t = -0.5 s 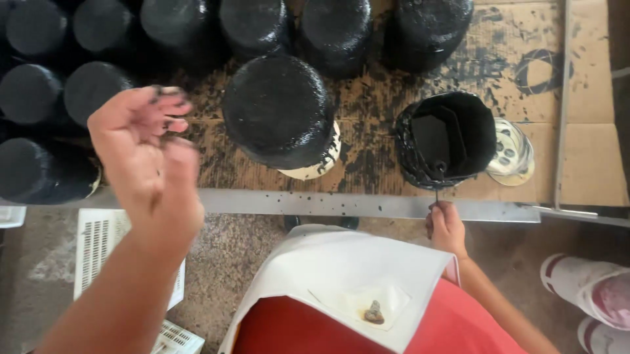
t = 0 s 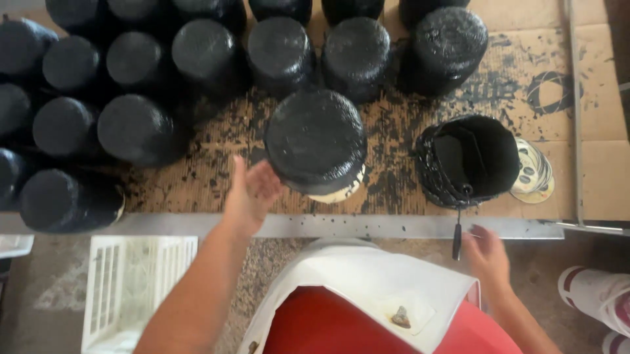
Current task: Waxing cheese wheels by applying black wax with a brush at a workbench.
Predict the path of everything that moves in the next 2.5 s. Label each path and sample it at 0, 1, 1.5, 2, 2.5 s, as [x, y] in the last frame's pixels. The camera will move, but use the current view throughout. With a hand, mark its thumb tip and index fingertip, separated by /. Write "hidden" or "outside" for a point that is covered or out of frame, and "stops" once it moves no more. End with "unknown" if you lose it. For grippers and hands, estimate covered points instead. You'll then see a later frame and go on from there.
black waxed cheese wheel: [316, 141] [315, 142] [319, 146] [395, 179] outside
left hand: [237, 153]/[271, 161] [249, 128]/[289, 147] [257, 126]/[292, 140] [326, 164]/[349, 159] [550, 188]/[548, 191]
right hand: [467, 238]/[475, 228] [369, 129]/[355, 137] [375, 134]/[360, 132] [469, 170]/[435, 158] outside

